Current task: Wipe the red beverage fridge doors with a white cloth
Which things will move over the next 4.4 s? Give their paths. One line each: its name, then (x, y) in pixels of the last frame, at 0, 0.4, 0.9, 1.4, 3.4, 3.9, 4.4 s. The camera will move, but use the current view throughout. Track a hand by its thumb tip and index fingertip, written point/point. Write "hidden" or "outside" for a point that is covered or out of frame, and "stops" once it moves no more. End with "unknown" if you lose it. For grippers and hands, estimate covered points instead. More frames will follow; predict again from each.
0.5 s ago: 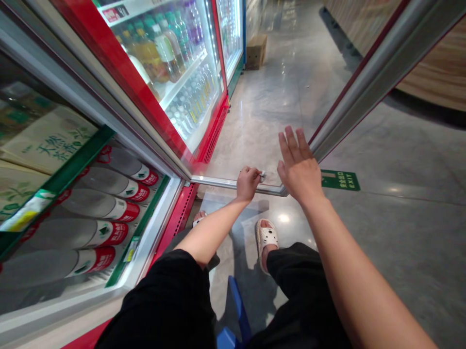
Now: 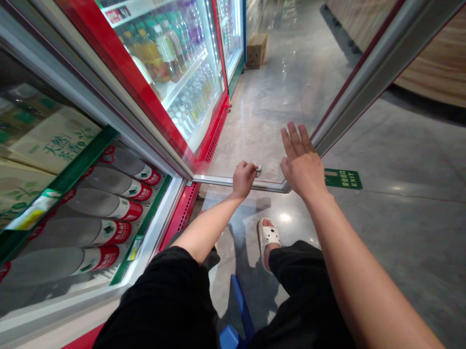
white cloth: (258, 170) (249, 169) (244, 171) (239, 168) hidden hidden (188, 167)
red-framed glass fridge door: (248, 76) (250, 74) (248, 75) (243, 78) (234, 86) (226, 86) (228, 91)
left hand: (254, 171)/(258, 170) (245, 169)/(250, 169) (240, 171)/(244, 171) (234, 170)/(237, 169) unknown
right hand: (286, 159)/(279, 127) (272, 165)/(265, 136) (271, 168)/(259, 141) (268, 166)/(260, 139) (239, 170)/(230, 146) (234, 155)/(224, 128) (240, 154)/(227, 132)

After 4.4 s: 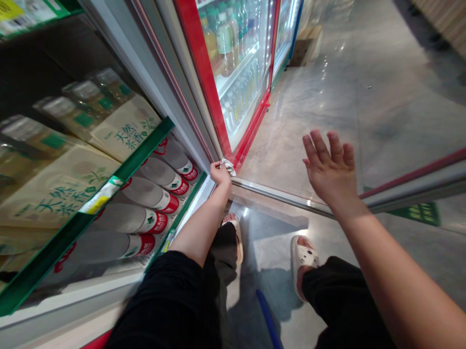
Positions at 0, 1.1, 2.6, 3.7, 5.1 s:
white cloth: (228, 167) (244, 176) (271, 177) (293, 184) (349, 192)
red-framed glass fridge door: (320, 85) (328, 93) (367, 74) (380, 58) (396, 47)
left hand: (224, 164)/(223, 163) (244, 176)/(243, 174) (268, 175)/(269, 174) (293, 184)/(298, 186) (345, 194)/(349, 193)
right hand: (308, 164)/(304, 136) (314, 161)/(304, 132) (349, 157)/(351, 120) (380, 157)/(384, 117) outside

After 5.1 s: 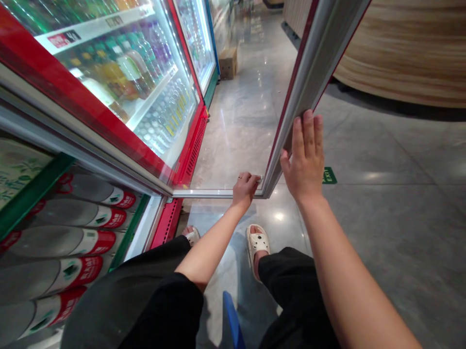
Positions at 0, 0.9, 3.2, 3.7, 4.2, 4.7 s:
white cloth: (258, 180) (255, 176) (247, 187) (239, 185) (231, 185) (234, 183)
red-framed glass fridge door: (204, 82) (203, 79) (202, 93) (202, 97) (202, 100) (199, 103)
left hand: (256, 182)/(258, 180) (251, 179)/(255, 177) (243, 188)/(247, 188) (235, 188)/(238, 187) (227, 188)/(231, 186) (230, 188)/(233, 185)
right hand: (288, 151)/(288, 117) (286, 144)/(284, 102) (246, 149)/(230, 114) (240, 149)/(226, 113) (234, 149)/(228, 113) (234, 148)/(229, 113)

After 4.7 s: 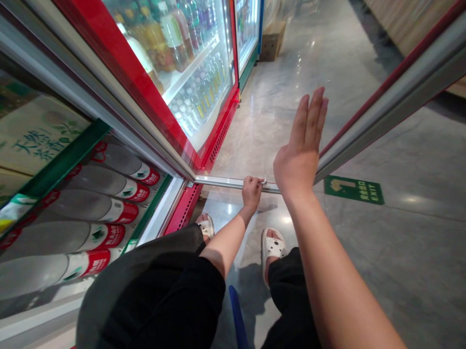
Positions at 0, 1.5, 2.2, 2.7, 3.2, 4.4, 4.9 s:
white cloth: (263, 181) (224, 181) (209, 181) (204, 180) (196, 179) (283, 155) (290, 170)
red-framed glass fridge door: (266, 76) (246, 83) (241, 84) (239, 84) (239, 81) (286, 32) (293, 12)
left hand: (257, 185)/(262, 183) (218, 185)/(222, 181) (205, 184)/(208, 179) (202, 182)/(203, 179) (194, 181)/(194, 178) (281, 159)/(286, 154) (303, 177)/(299, 179)
right hand: (294, 145)/(302, 96) (258, 158)/(247, 125) (252, 161)/(242, 127) (252, 162)/(242, 128) (253, 163)/(243, 130) (339, 183)/(346, 155) (351, 180)/(344, 149)

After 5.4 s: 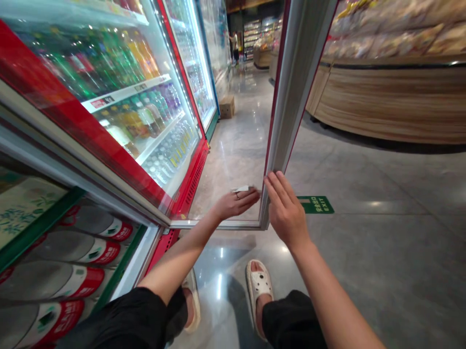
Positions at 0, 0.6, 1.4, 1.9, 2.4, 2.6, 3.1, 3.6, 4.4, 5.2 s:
white cloth: (232, 184) (215, 153) (207, 120) outside hidden hidden hidden hidden hidden hidden
red-framed glass fridge door: (197, 92) (153, 26) outside outside hidden hidden hidden hidden hidden hidden
right hand: (277, 199)/(269, 178) (269, 193)/(275, 168) (257, 182)/(266, 146) (273, 116)/(288, 1) unknown

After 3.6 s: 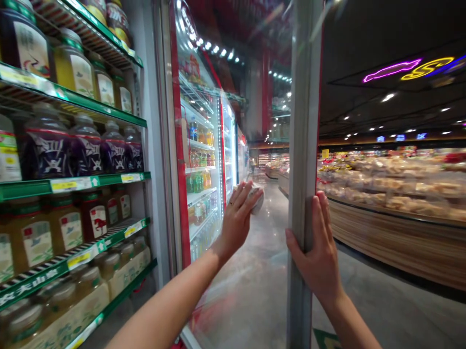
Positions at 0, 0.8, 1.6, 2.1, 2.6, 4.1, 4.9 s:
white cloth: (253, 197) (266, 196) hidden hidden outside outside hidden
red-framed glass fridge door: (237, 165) (239, 180) (173, 167) outside outside outside outside
left hand: (246, 202)/(261, 185) (261, 200)/(271, 179) unknown
right hand: (289, 227)/(316, 200) (300, 230)/(328, 200) unknown

